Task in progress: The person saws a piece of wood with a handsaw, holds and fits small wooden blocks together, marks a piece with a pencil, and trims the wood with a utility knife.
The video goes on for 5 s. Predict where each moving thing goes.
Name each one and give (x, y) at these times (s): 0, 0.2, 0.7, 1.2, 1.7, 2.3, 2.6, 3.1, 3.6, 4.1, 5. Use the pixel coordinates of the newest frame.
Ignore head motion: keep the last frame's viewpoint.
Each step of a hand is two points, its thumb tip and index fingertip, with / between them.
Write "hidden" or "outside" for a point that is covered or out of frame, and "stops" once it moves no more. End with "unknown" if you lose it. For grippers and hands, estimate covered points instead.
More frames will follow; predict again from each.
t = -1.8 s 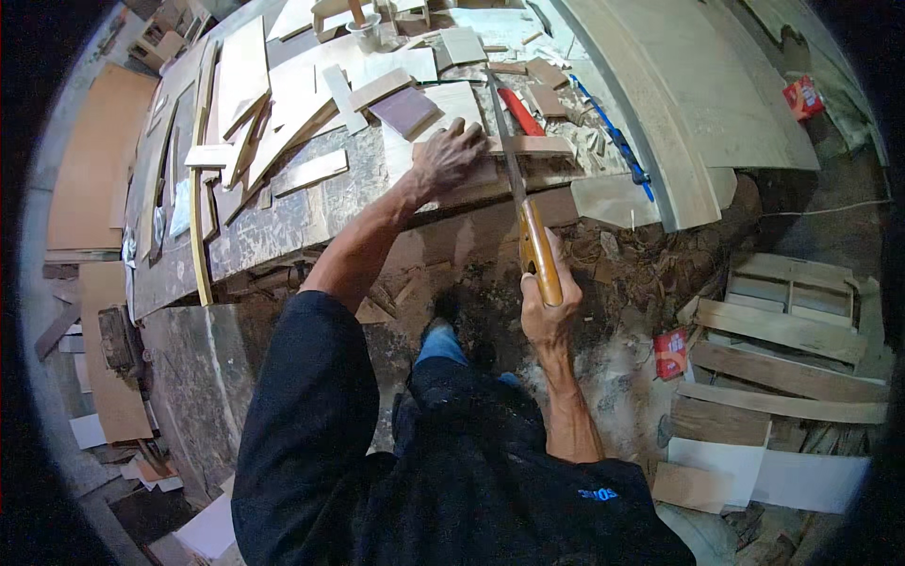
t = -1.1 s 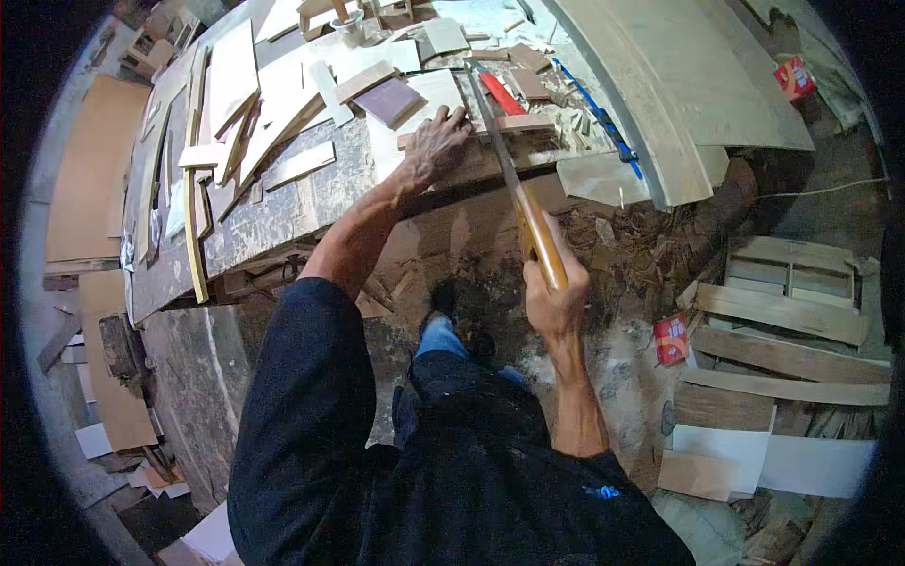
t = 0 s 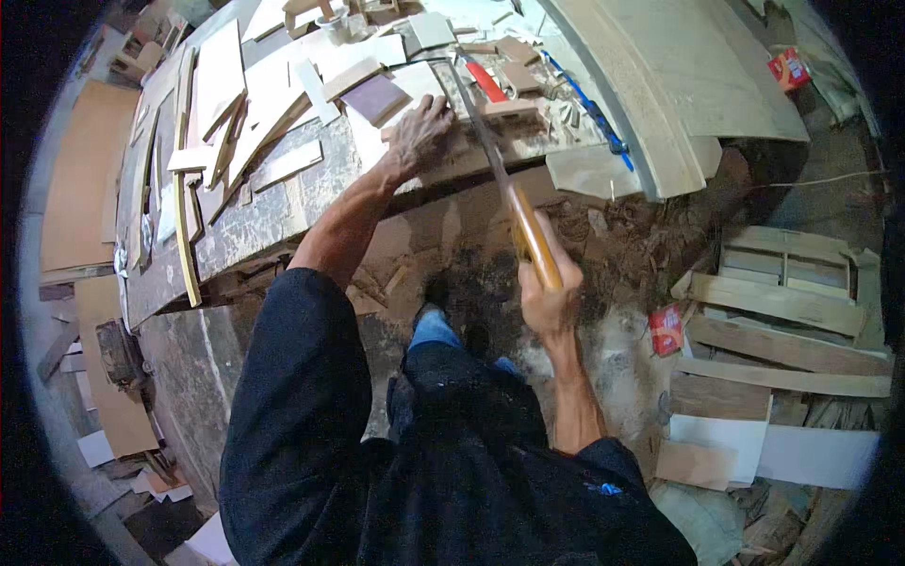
handsaw with yellow wooden handle: (503, 180) (504, 201) (498, 209) (495, 216) (503, 221) (497, 197) (496, 197) (491, 183) (493, 190) (495, 217) (488, 168)
left hand: (436, 132)/(446, 116) (427, 135)/(442, 111) (445, 128)/(436, 103) (444, 126)/(433, 107) (442, 116)/(434, 101) (452, 123)/(438, 105) (448, 131)/(441, 103) (458, 131)/(444, 107) (451, 130)/(445, 106) (444, 130)/(436, 105) (452, 129)/(443, 105)
right hand: (533, 265)/(541, 216) (536, 289)/(544, 242) (522, 295)/(533, 253) (519, 298)/(531, 257) (526, 307)/(535, 264) (519, 277)/(528, 233) (518, 280)/(527, 236) (518, 260)/(523, 216) (517, 271)/(526, 226) (524, 298)/(531, 255) (516, 249)/(520, 202)

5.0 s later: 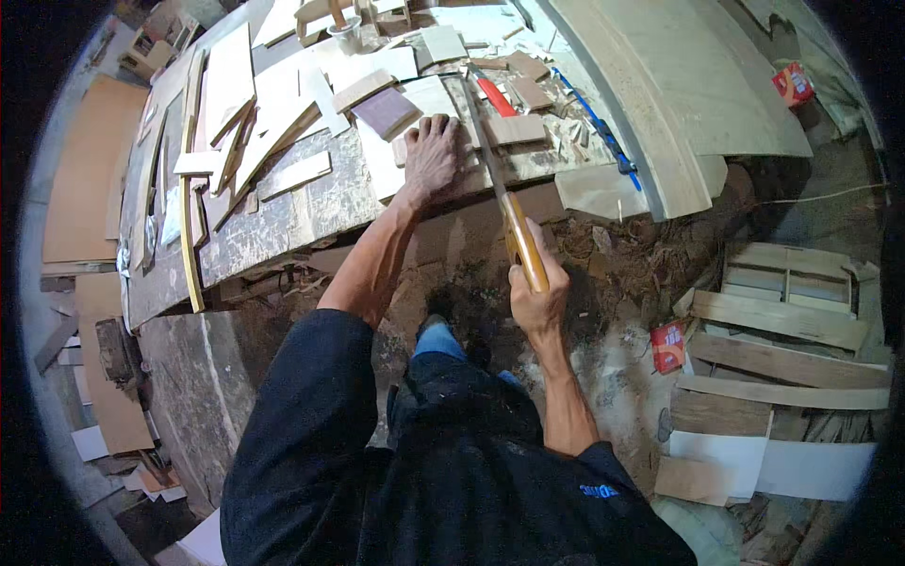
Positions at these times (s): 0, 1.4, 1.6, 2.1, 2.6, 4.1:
handsaw with yellow wooden handle: (499, 187) (518, 250) (500, 181) (504, 206) (508, 240) (501, 188)
right hand: (525, 268)/(530, 221) (538, 325)/(547, 281) (525, 256)/(532, 210) (529, 289)/(538, 242) (534, 322)/(543, 279) (525, 267)/(532, 224)

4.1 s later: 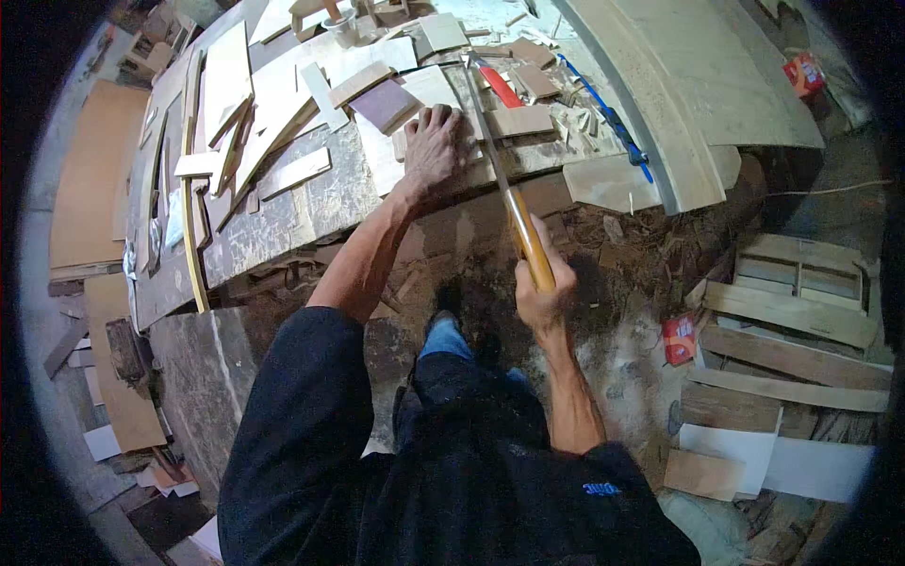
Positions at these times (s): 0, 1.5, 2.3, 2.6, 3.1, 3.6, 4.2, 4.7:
handsaw with yellow wooden handle: (503, 181) (519, 247) (512, 238) (510, 189) (512, 233) (520, 256) (504, 187) (506, 187)
right hand: (530, 263)/(536, 219) (542, 335)/(552, 292) (538, 327)/(547, 283) (534, 279)/(542, 234) (534, 320)/(546, 276) (541, 335)/(553, 291) (531, 274)/(539, 223) (531, 268)/(535, 224)

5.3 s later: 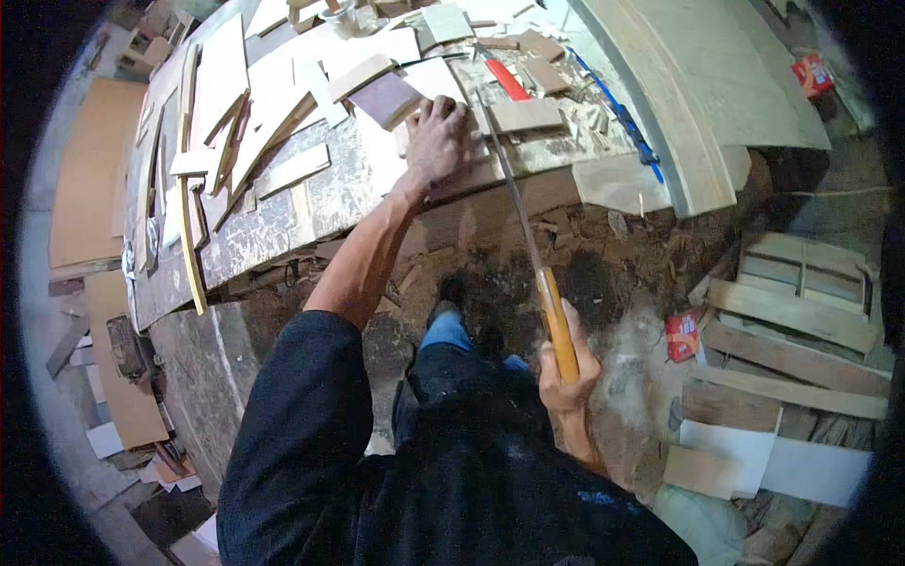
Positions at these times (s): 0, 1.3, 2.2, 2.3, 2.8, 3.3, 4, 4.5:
handsaw with yellow wooden handle: (532, 246) (522, 188) (574, 205) (568, 200) (563, 183) (566, 187) (544, 214) (541, 227)
flat wooden strip: (478, 123) (480, 116) (468, 107) (466, 104) (466, 103) (470, 117) (481, 122) (479, 121)
left hand: (465, 132)/(463, 104) (476, 127)/(462, 104) (466, 111)/(460, 105) (463, 106)/(458, 103) (452, 110)/(458, 102) (466, 128)/(465, 109) (481, 135)/(467, 107) (480, 132)/(466, 106)
right hand: (555, 327)/(566, 284) (545, 282)/(558, 237) (585, 316)/(607, 273) (581, 312)/(602, 268) (577, 296)/(598, 251) (582, 298)/(600, 255) (570, 312)/(583, 269) (568, 320)/(584, 277)

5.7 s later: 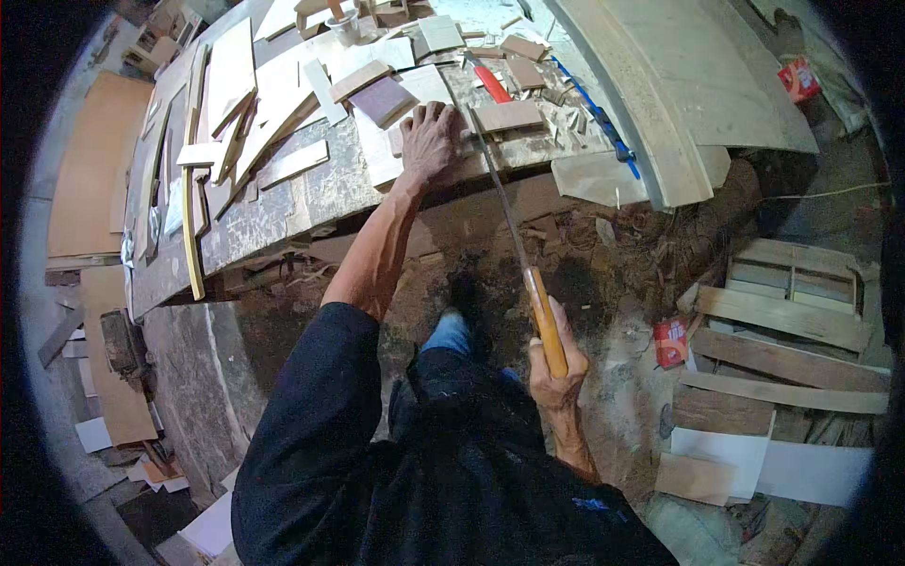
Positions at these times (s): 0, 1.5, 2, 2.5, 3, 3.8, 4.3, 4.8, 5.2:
handsaw with yellow wooden handle: (519, 245) (502, 185) (501, 195) (509, 219) (514, 237) (511, 227) (501, 180) (510, 215) (501, 176)
right hand: (543, 336)/(557, 293) (526, 274)/(532, 229) (529, 282)/(537, 238) (531, 307)/(542, 264) (532, 317)/(542, 276) (535, 305)/(544, 256) (530, 274)/(535, 226) (533, 296)/(538, 247) (531, 268)/(532, 220)

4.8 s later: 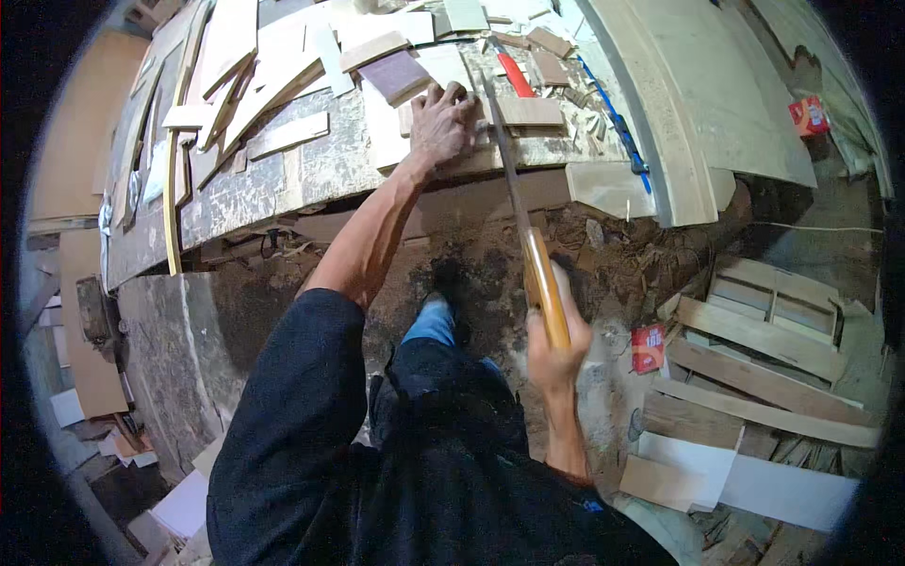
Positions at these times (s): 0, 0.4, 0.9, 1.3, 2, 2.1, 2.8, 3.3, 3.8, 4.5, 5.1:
handsaw with yellow wooden handle: (522, 218) (516, 176) (525, 230) (514, 187) (517, 194) (517, 185) (544, 200) (579, 120) (583, 106) (579, 99) (579, 99)
flat wooden strip: (481, 113) (486, 112) (479, 114) (485, 114) (486, 112) (488, 113) (442, 116) (426, 114) (425, 101) stops
small wooden block: hidden hidden hidden hidden hidden hidden (537, 114) (537, 114) (543, 107) (514, 93) (477, 88)
left hand: (467, 128)/(469, 104) (475, 127)/(473, 99) (469, 123)/(468, 99) (474, 126)/(476, 103) (478, 124)/(470, 99) (477, 125)/(469, 100) (479, 124)/(466, 94) (505, 107)/(485, 69) (524, 93)/(499, 53) (502, 83)/(470, 48) (395, 99)/(355, 86)
right hand: (537, 304)/(549, 255) (537, 275)/(544, 226) (539, 313)/(550, 262) (532, 277)/(541, 229) (532, 285)/(546, 238) (527, 273)/(544, 225) (543, 294)/(565, 254) (587, 200)/(598, 159) (571, 180)/(583, 137) (518, 95)/(513, 80) (466, 92)/(480, 79)

